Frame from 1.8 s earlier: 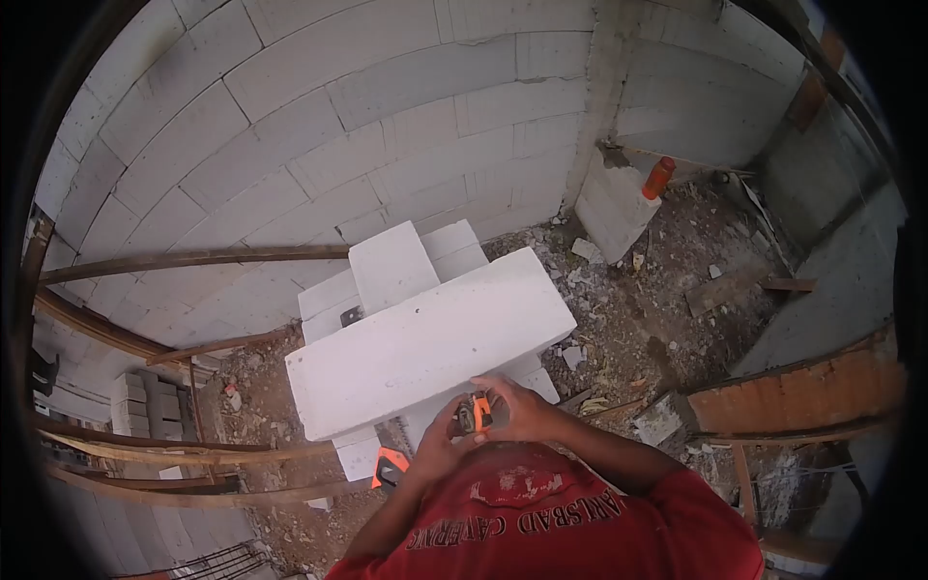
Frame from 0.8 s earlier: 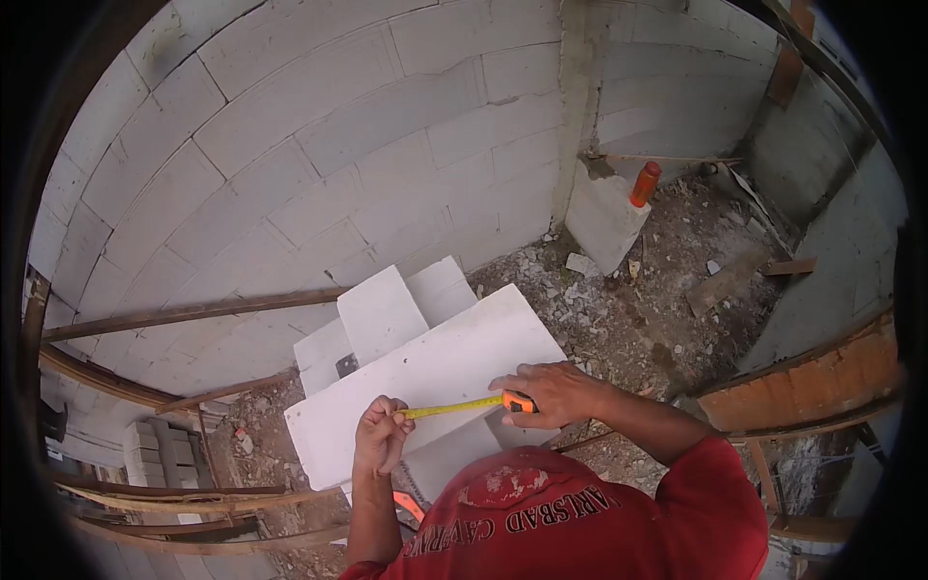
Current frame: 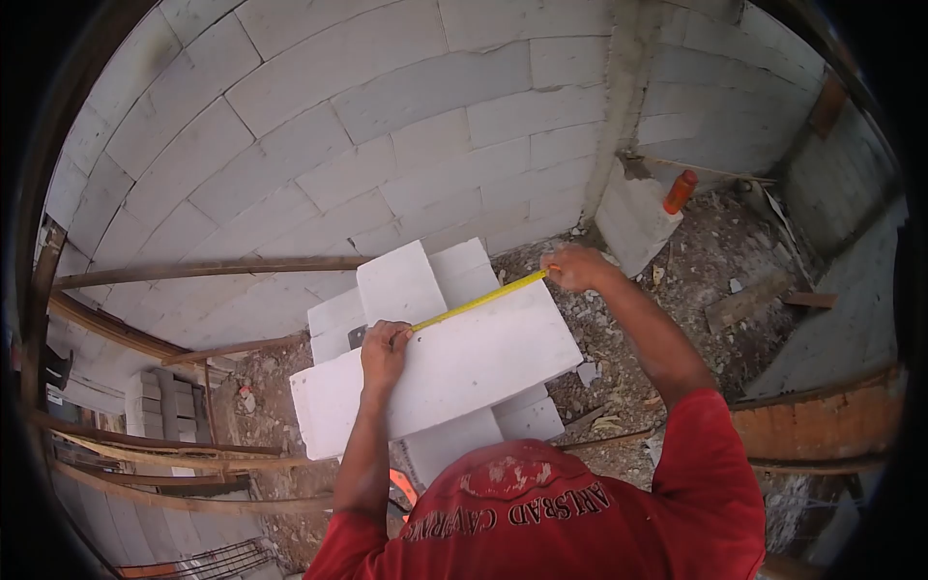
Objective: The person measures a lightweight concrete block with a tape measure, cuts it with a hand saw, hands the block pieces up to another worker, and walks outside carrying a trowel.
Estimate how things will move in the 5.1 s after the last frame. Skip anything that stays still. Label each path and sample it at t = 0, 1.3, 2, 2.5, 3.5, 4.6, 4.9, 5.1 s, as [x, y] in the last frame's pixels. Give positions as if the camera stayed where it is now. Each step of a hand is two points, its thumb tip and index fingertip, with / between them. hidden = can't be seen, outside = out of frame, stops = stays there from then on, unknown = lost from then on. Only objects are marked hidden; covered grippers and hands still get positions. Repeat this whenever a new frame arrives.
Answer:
orange and black tape measure: [555, 270] [550, 266] [548, 266] [564, 294] [506, 502] [271, 412] [275, 396] [276, 392]
left hand: [409, 332]/[407, 330] [428, 319]/[427, 318] [423, 316]/[424, 315] [432, 342]/[435, 338] [458, 492]/[454, 480] [275, 402]/[279, 399] [284, 382]/[288, 379] [284, 378]/[291, 375]
right hand: [551, 272]/[550, 269] [547, 270]/[547, 269] [547, 271]/[545, 271] [559, 301]/[558, 297] [491, 514]/[499, 500] [376, 352]/[379, 339] stops

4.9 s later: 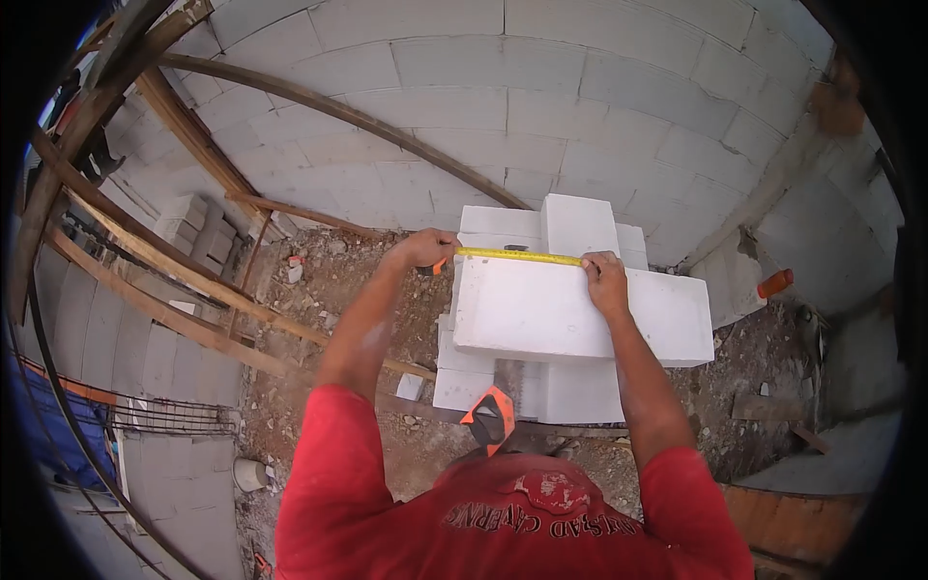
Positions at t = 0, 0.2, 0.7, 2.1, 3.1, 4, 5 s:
orange and black tape measure: [435, 262] [439, 260] [440, 258] [436, 287] [440, 527] [461, 366] [466, 377]
hand saw with orange handle: [503, 386] [503, 386] [503, 386] [503, 386] [503, 386] [532, 443] [599, 567]
left hand: [453, 253]/[454, 254] [455, 250]/[459, 252] [458, 251]/[461, 250] [453, 282]/[451, 286] [458, 517]/[458, 515] [472, 382]/[458, 349] [503, 245]/[508, 249]
right hand: [586, 265]/[585, 260] [588, 264]/[587, 261] [579, 264]/[581, 261] [586, 289]/[584, 290] [497, 521]/[501, 498] [527, 521]/[532, 517] outside

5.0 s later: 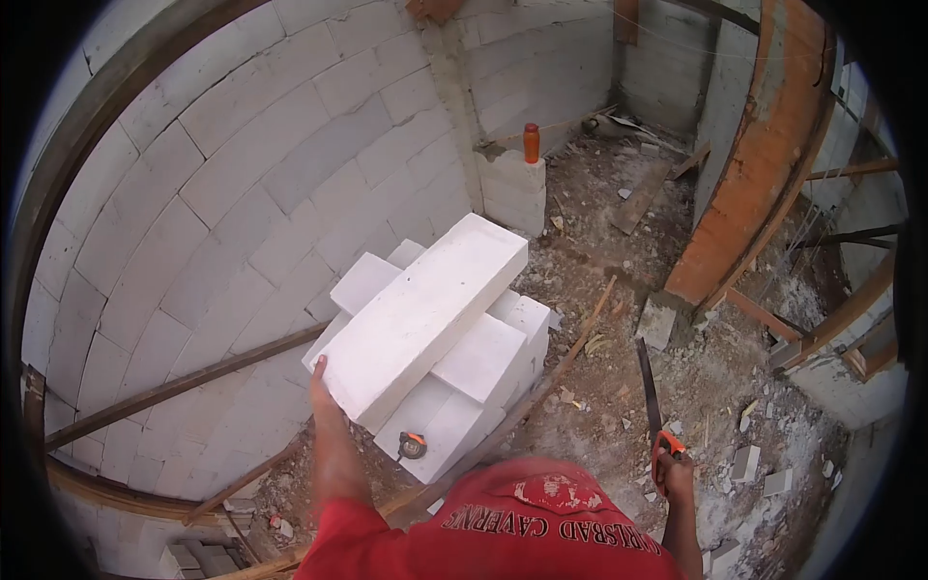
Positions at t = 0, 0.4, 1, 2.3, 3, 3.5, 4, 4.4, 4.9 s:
hand saw with orange handle: [654, 410] [630, 423] [649, 375] [508, 443] [499, 427] [505, 477] [514, 490] [511, 493] [500, 441]
long white concrete block: [420, 316] [433, 313] [445, 333] [450, 336] [451, 342] [451, 328] [451, 334] [454, 340] [453, 342]
left hand: [322, 352]/[333, 351] [318, 347]/[318, 332] [333, 389]/[308, 340] [462, 328]/[425, 311] [453, 337]/[431, 323] [467, 359]/[442, 304] [465, 361]/[442, 305] [470, 374]/[449, 317] [471, 376]/[449, 321]
right hand: [662, 449]/[661, 451] [642, 453]/[642, 463] [639, 470]/[660, 449] [523, 506]/[533, 489] [514, 501]/[528, 481] [521, 555]/[531, 536] [531, 558]/[543, 541] [529, 563]/[539, 546] [520, 508]/[530, 492]

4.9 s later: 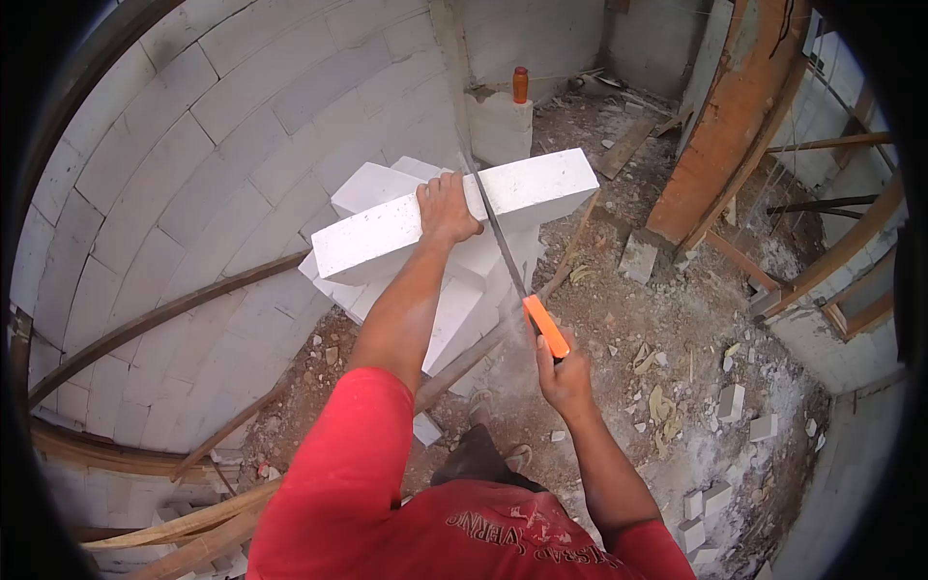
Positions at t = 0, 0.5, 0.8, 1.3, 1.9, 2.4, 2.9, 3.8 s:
hand saw with orange handle: [513, 271] [495, 228] [509, 263] [496, 228] [526, 301] [529, 315] [519, 287] [505, 264]
left hand: [478, 229]/[460, 177] [472, 219]/[451, 167] [474, 215]/[453, 164] [473, 219]/[454, 167] [473, 214]/[453, 168] [469, 207]/[448, 162] [473, 214]/[453, 166] [473, 219]/[454, 167]
right hand: [540, 335]/[546, 325] [522, 287]/[529, 282] [538, 330]/[543, 318] [524, 281]/[530, 277] [560, 380]/[562, 362] [561, 396]/[568, 376] [546, 357]/[554, 342] [523, 308]/[531, 301]

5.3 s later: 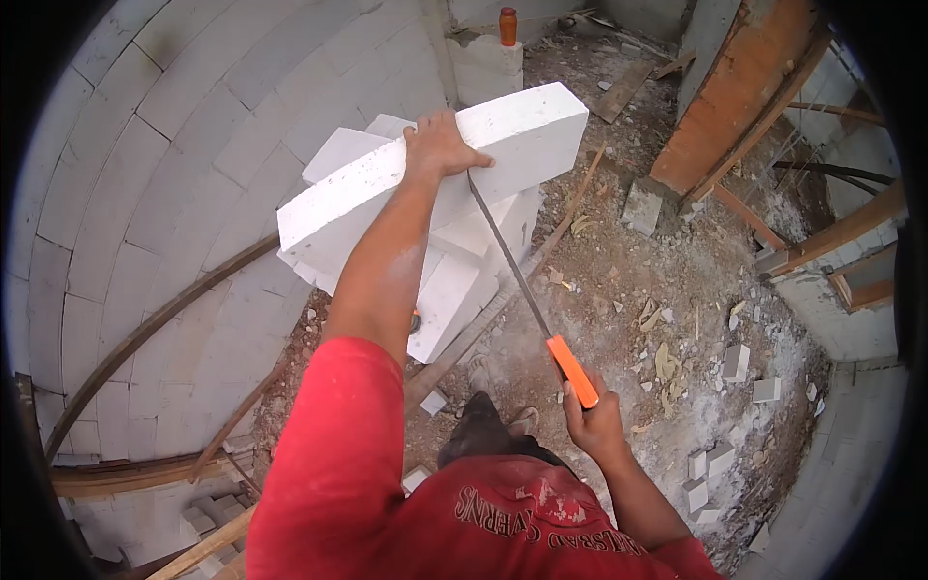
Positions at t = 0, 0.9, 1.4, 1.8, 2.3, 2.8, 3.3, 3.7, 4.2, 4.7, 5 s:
hand saw with orange handle: [532, 304] [526, 281] [509, 252] [531, 293] [514, 265] [504, 243] [589, 343] [656, 308] [638, 241] [553, 147] [479, 105]
long white concrete block: [432, 183] [435, 180] [436, 179] [434, 176] [436, 176] [436, 174] [375, 199] [371, 167] stops
short white concrete block piece: hidden hidden hidden hidden hidden hidden [517, 137] [522, 137] [511, 102] [403, 81] [419, 98]
left hand: [487, 165]/[450, 122] [487, 165]/[453, 125] [486, 160]/[454, 119] [484, 160]/[452, 120] [485, 161]/[450, 121] [485, 160]/[452, 119] [491, 155]/[454, 117] [505, 126]/[467, 101] [488, 80]/[454, 52] [398, 61]/[362, 37] [418, 79]/[403, 53]
right hand: [558, 380]/[568, 354] [560, 356]/[564, 337] [538, 310]/[544, 297] [566, 368]/[569, 348] [543, 325]/[550, 315] [531, 290]/[539, 280] [636, 443]/[645, 424] [655, 403]/[661, 403] [647, 333]/[653, 338] [564, 210]/[570, 222] [457, 138]/[476, 144]

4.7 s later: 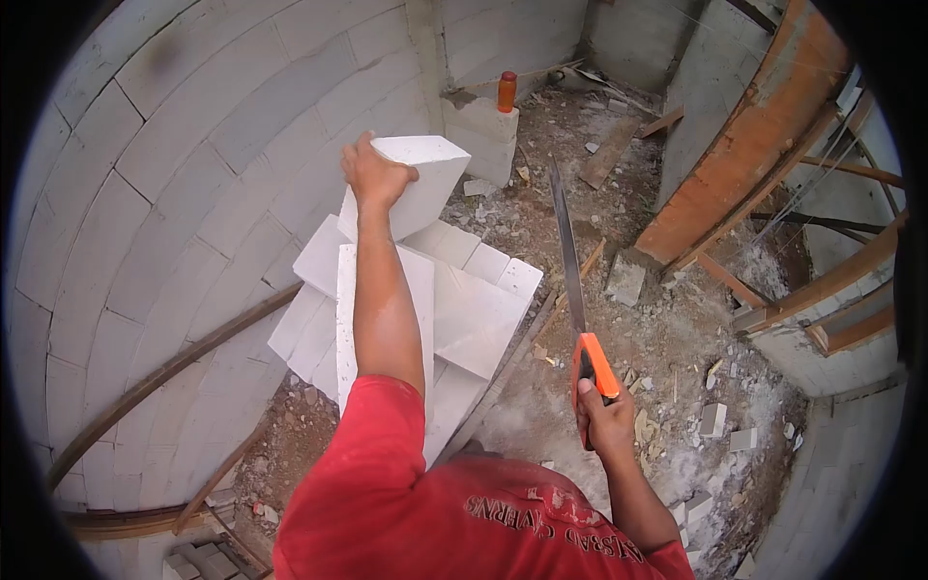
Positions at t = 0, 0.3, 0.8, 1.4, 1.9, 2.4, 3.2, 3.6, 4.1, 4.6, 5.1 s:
hand saw with orange handle: [577, 312] [503, 250] [491, 266] [471, 280] [462, 288] [571, 335] [594, 440] [571, 472] [571, 474] [569, 448] [555, 417]
long white concrete block: [399, 333] [399, 333] [417, 331] [391, 320] [378, 331] [409, 343] [479, 347] [488, 374] stops
short white concrete block piece: [410, 184] [425, 201] [440, 205] [389, 154] [324, 243] stops
left hand: [412, 173]/[371, 135] [430, 191]/[414, 155] [458, 192]/[453, 160] [369, 130]/[341, 113] [324, 281]/[288, 266] [420, 349]/[372, 291] [501, 286]/[456, 269] [515, 321]/[468, 296] [514, 322]/[475, 296] [500, 357]/[477, 283] [510, 354]/[492, 297]
right hand: [583, 383]/[585, 389] [481, 294]/[496, 290] [427, 326]/[462, 306] [414, 339]/[451, 315] [408, 334]/[440, 310] [533, 402]/[542, 388] [605, 510]/[614, 480] [582, 541]/[594, 515] [584, 545]/[593, 525] [578, 504]/[585, 475] [564, 484]/[571, 464]

